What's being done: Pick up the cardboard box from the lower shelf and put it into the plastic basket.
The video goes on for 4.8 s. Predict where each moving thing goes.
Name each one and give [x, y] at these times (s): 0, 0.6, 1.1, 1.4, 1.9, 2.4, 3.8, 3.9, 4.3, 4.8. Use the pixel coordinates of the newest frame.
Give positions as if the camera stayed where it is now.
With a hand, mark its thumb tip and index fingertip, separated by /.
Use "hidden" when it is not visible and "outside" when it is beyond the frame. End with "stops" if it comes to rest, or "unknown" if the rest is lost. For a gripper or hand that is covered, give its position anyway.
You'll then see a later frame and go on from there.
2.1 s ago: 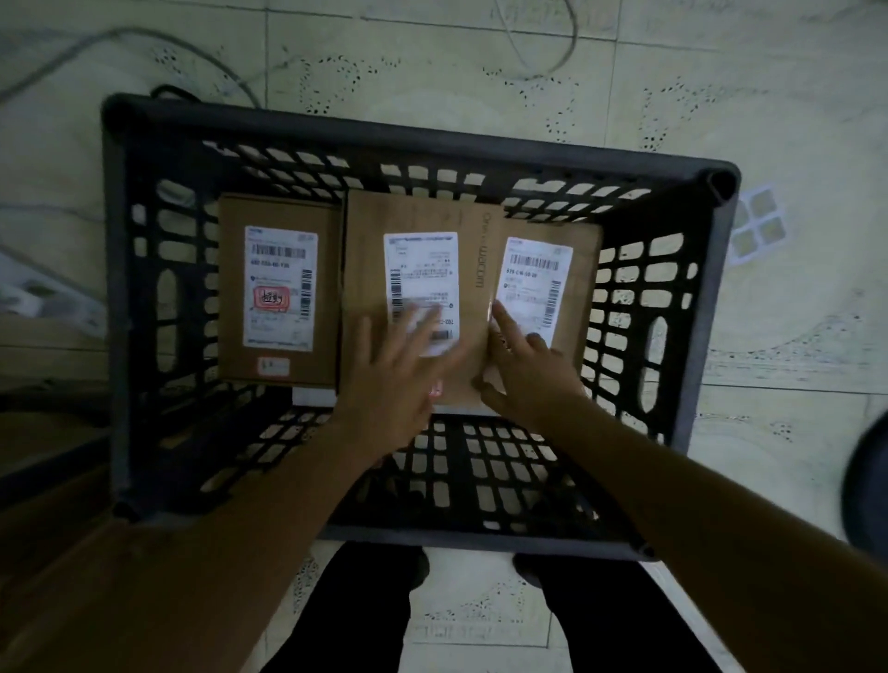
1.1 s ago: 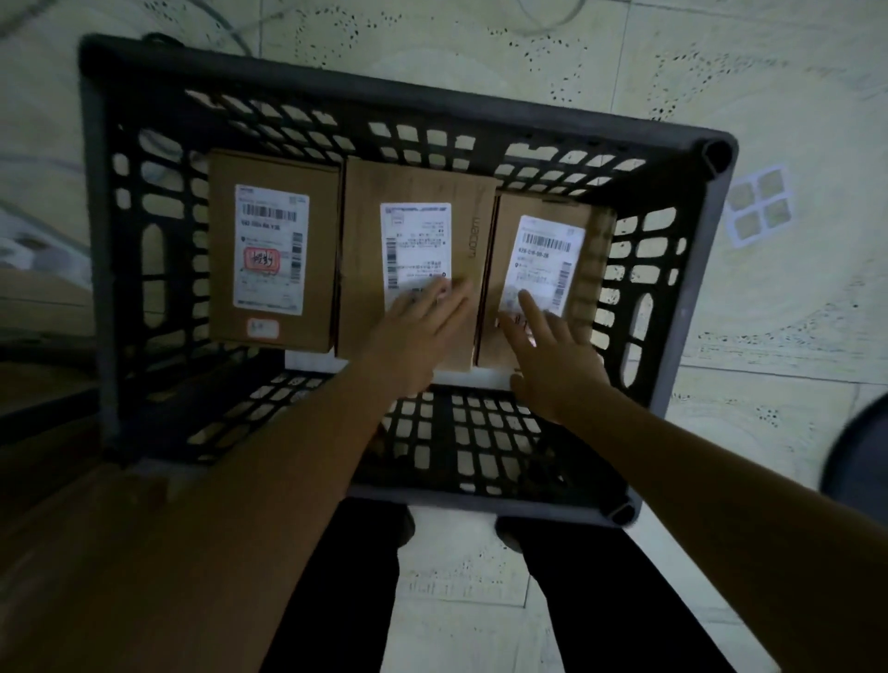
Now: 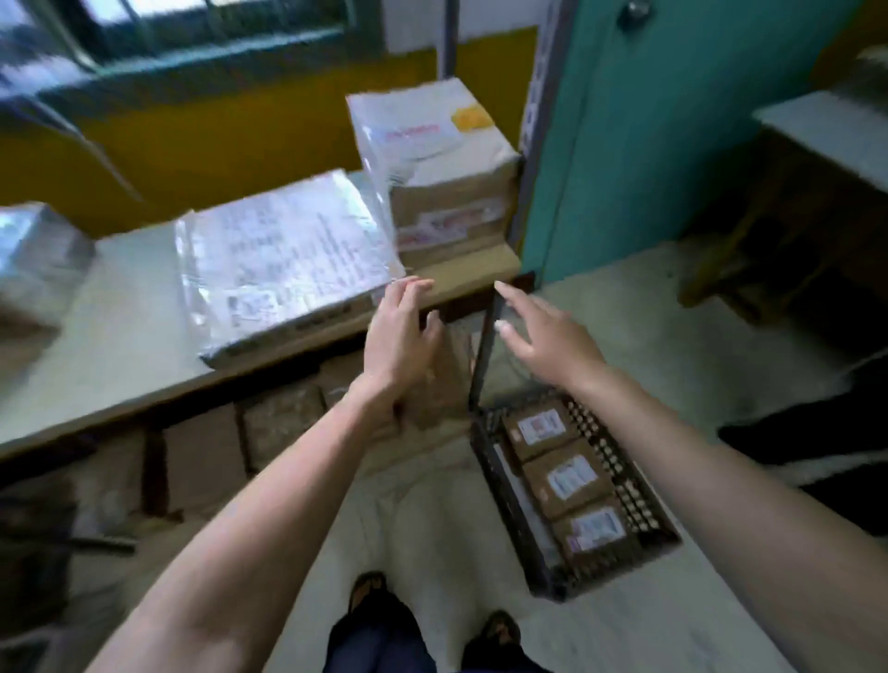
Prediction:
flat square ACK cardboard box: [289, 264] [248, 259] [116, 200] [138, 187] [242, 275] [212, 255] [553, 479] [556, 459] [541, 457] [541, 455]
left hand: [433, 313]/[430, 282] [220, 354]/[215, 333] [33, 232]/outside [181, 264]/[148, 190] [149, 321]/[117, 299] [98, 320]/[97, 310] [531, 427]/[543, 418] [530, 420]/[545, 404] [520, 432]/[530, 411] [514, 447]/[532, 436]
right hand: [499, 322]/[496, 280] [345, 283]/[374, 265] [237, 297]/[269, 266] [208, 116]/[235, 150] [310, 316]/[337, 273] [313, 316]/[329, 266] [598, 534]/[614, 539] [586, 514]/[602, 516] [554, 495]/[565, 504] [548, 499]/[573, 504]

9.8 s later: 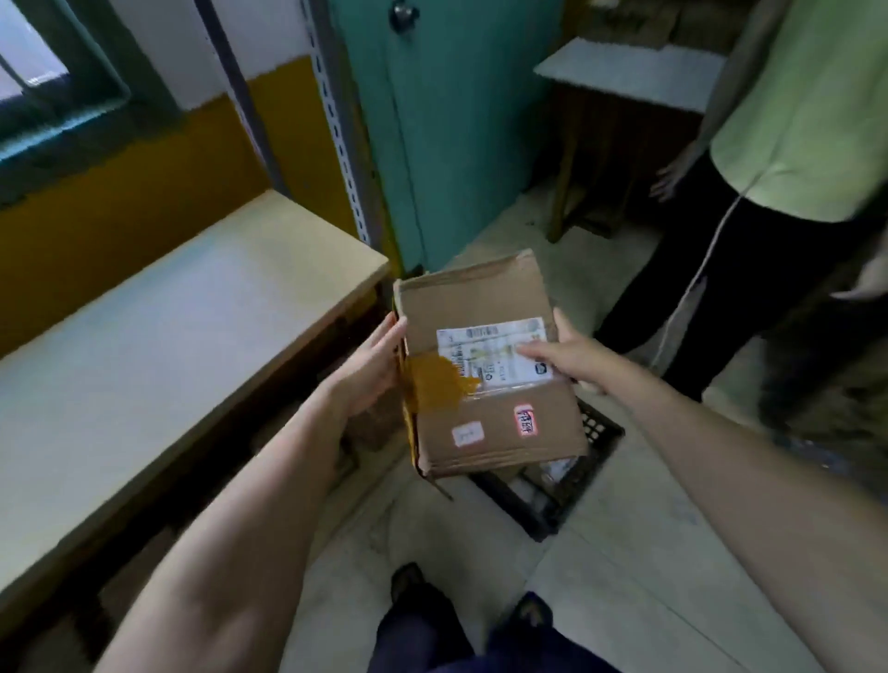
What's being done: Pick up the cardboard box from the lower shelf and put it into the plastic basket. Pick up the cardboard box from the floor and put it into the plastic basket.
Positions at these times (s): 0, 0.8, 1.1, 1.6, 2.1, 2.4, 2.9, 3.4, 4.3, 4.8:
worn cardboard box with yellow tape: [486, 368] [569, 411] [571, 446] [564, 446] [562, 442] [560, 435] [563, 448] [535, 416] [490, 389] [490, 389]
left hand: [412, 314]/[411, 309] [551, 391]/[548, 361] [552, 428]/[552, 402] [538, 421]/[532, 424] [536, 434]/[534, 430] [535, 423]/[536, 423] [539, 431]/[534, 436] [504, 406]/[506, 413] [479, 396]/[478, 371] [423, 460]/[410, 437]
right hand: [514, 351]/[533, 314] [593, 426]/[606, 408] [581, 465]/[599, 444] [580, 449]/[612, 429] [577, 415]/[592, 412] [587, 412]/[595, 406] [596, 432]/[600, 420] [552, 423]/[580, 400] [517, 426]/[517, 408] [464, 471]/[457, 439]

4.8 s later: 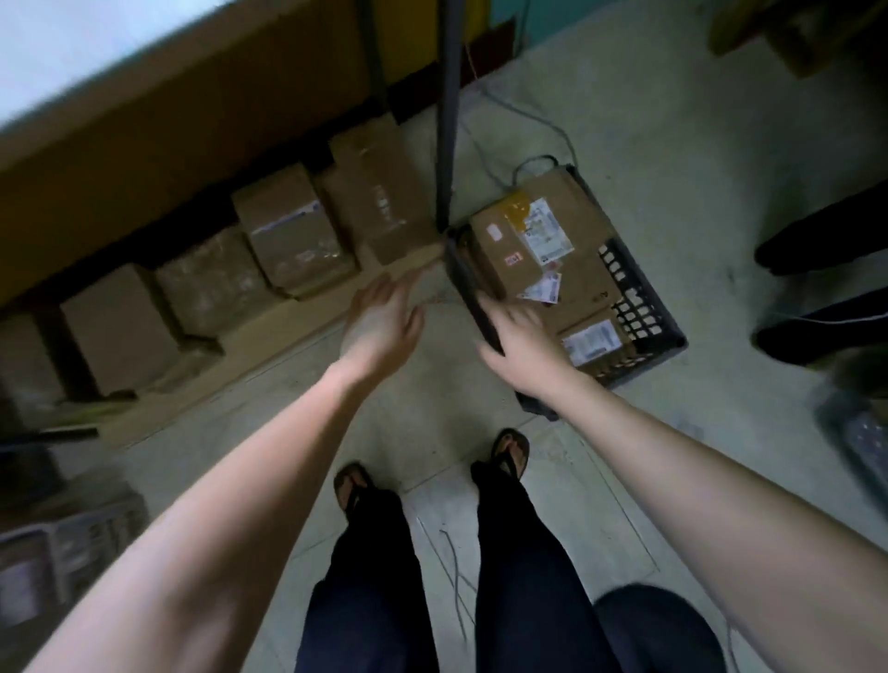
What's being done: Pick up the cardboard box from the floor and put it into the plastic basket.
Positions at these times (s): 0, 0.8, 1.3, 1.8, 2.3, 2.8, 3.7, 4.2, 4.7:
narrow cardboard box with white and red label: [31, 368] [31, 368] [33, 387] [56, 365] [60, 370] [67, 387] [36, 354] [7, 365] outside
left hand: [420, 302]/[411, 265] [70, 504]/[79, 468] [67, 415]/[25, 396] [93, 401]/[40, 399] [99, 427]/[35, 420] [54, 438]/[36, 426] [18, 393]/outside [5, 406]/outside outside
right hand: [473, 338]/[478, 289] [175, 460]/[140, 431] [138, 403]/[110, 381] [122, 401]/[119, 372] [34, 408]/[36, 358] [27, 411]/[26, 371] [21, 374]/[25, 325] [4, 395]/outside outside

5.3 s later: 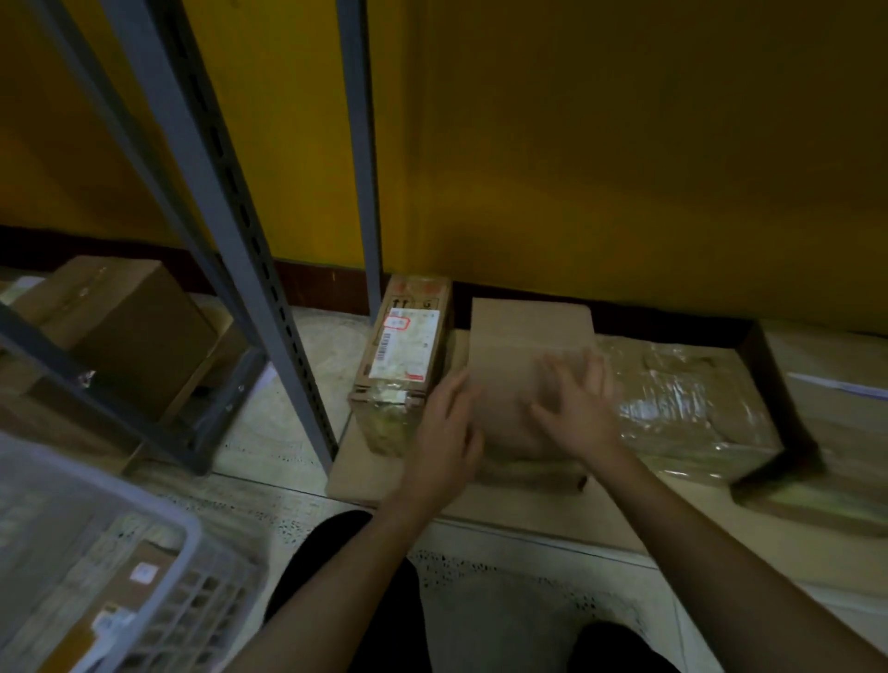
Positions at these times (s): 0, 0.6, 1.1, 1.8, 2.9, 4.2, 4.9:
plain cardboard box with torn white label: [531, 382] [543, 381] [546, 359] [528, 364] [583, 324] hidden hidden
left hand: [475, 418]/[476, 380] [522, 408]/[477, 364] [587, 488]/[603, 475] [530, 397]/[504, 371] [520, 371]/[480, 319] unknown
right hand: [527, 401]/[546, 353] [583, 423]/[593, 390] [594, 398]/[570, 393] [620, 407]/[636, 383] [663, 391]/[696, 328] unknown

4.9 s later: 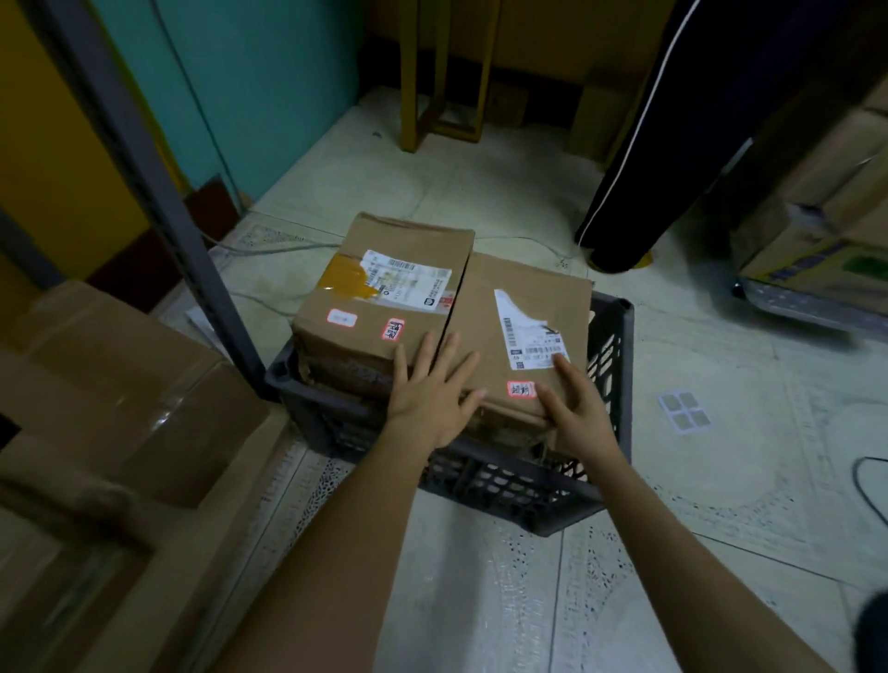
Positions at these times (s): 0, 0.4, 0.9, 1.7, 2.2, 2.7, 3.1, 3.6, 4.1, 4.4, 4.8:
plain cardboard box with torn white label: [520, 344] [521, 350] [430, 435] hidden hidden hidden hidden hidden hidden hidden hidden
small box wrapped in clear tape: [49, 590] [49, 590] [49, 590] outside outside outside outside outside outside outside outside
left hand: [483, 384]/[475, 341] [444, 402]/[440, 355] outside outside unknown
right hand: [539, 384]/[556, 352] [525, 380]/[542, 340] outside outside outside outside outside outside outside outside outside/[61, 517]

